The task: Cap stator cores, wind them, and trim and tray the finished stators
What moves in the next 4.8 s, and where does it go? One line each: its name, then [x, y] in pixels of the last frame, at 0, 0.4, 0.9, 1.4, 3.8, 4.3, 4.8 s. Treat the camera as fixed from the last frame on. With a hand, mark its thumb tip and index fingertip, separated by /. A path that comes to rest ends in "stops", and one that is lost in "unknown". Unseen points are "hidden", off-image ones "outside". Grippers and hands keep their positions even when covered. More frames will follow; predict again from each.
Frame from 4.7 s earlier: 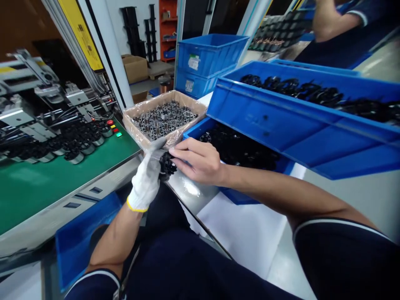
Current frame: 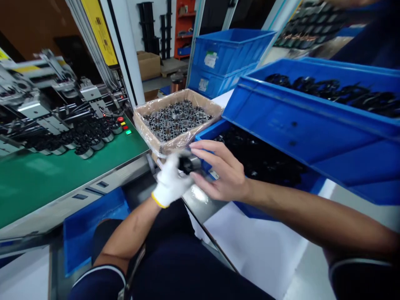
right hand: [193, 178]/[189, 155] [183, 186]/[185, 168] [189, 185]/[183, 169] [185, 182]/[184, 161] [213, 148]/[211, 151] [216, 154]/[209, 151] [219, 135]/[216, 142]

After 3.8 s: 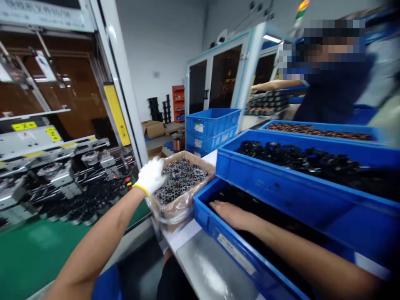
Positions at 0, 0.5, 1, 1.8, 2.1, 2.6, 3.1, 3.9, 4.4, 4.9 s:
silver stator core: hidden hidden [168, 206] [158, 238] [158, 236] [156, 240] [152, 250] [148, 256] [153, 258] [151, 255]
black plastic end cap: hidden hidden hidden [163, 246] [164, 240] [162, 242] [160, 248] [158, 257] [161, 260] [160, 255]
left hand: [165, 173]/[164, 162] [180, 171]/[179, 167] [154, 196]/[168, 190] [168, 262]/[165, 212] [177, 259]/[163, 208] [168, 259]/[161, 215] [172, 260]/[163, 222] [168, 272]/[159, 224] [173, 281]/[167, 230] [169, 266]/[162, 229]
right hand: [211, 207]/[210, 210] [216, 213]/[210, 209] [211, 194]/[211, 201] [173, 237]/[164, 237] [174, 247]/[158, 233] [168, 249]/[158, 237] [168, 255]/[154, 244] [163, 260]/[160, 253] [166, 254]/[165, 256] [166, 256]/[161, 250]

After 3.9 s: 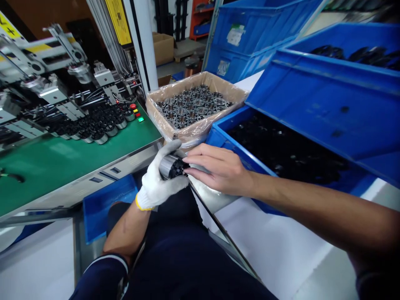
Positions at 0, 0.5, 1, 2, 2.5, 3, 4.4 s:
silver stator core: [168, 167] [172, 169] [170, 167] [165, 167] [164, 162] [169, 166] [171, 180]
black plastic end cap: [178, 167] [181, 170] [179, 167] [182, 162] [179, 165] [180, 168] [178, 182]
left hand: [189, 178]/[177, 143] [193, 184]/[186, 149] [188, 175]/[180, 148] [156, 167]/[173, 144] [173, 175]/[169, 144] [183, 182]/[172, 143] [182, 195]/[182, 164]
right hand: [185, 170]/[182, 165] [187, 166]/[186, 167] [187, 168]/[181, 163] [184, 169]/[180, 150] [184, 172]/[178, 155] [185, 173]/[178, 158] [185, 184]/[179, 181]

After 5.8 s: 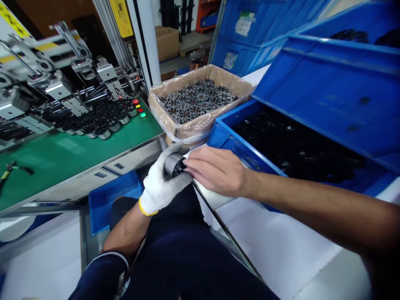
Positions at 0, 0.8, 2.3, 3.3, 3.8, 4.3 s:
silver stator core: [172, 165] [175, 173] [176, 179] [218, 173] [196, 161] [189, 171]
black plastic end cap: [179, 167] [181, 176] [183, 179] hidden hidden [195, 166]
left hand: [191, 174]/[180, 146] [192, 183]/[187, 155] [193, 184]/[184, 162] [219, 180]/[225, 166] [206, 167]/[202, 152] [192, 174]/[203, 149]
right hand: [187, 166]/[184, 166] [191, 178]/[185, 176] [192, 177]/[186, 176] [277, 58]/[275, 66] unknown

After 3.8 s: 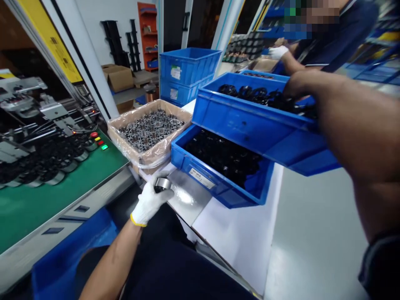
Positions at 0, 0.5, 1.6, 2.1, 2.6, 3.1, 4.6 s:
silver stator core: [163, 184] [155, 200] [136, 193] [137, 192] [141, 188] hidden [149, 190]
black plastic end cap: hidden [159, 193] [128, 196] hidden hidden hidden [147, 179]
black plastic end cap: hidden [173, 155] [147, 191] [147, 193] [150, 186] hidden [150, 199]
left hand: [171, 188]/[167, 174] [157, 204]/[164, 174] [157, 207]/[140, 169] [127, 197]/[138, 169] [152, 194]/[144, 167] unknown

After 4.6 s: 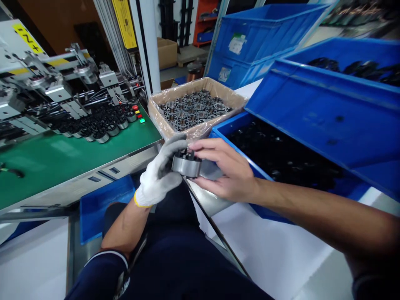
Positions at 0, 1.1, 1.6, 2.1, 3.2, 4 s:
silver stator core: [186, 166] [95, 144] [77, 132] hidden hidden hidden
black plastic end cap: [186, 155] [95, 140] [76, 127] hidden hidden hidden
left hand: [190, 186]/[186, 146] [106, 151]/[97, 146] [95, 130]/[80, 123] [199, 121]/[197, 116] [210, 109]/[204, 109] [147, 154]/[177, 140]
right hand: [190, 174]/[190, 158] [183, 173]/[177, 147] [237, 141]/[233, 134] [227, 154]/[227, 156] [230, 142]/[229, 143] [182, 174]/[181, 154]

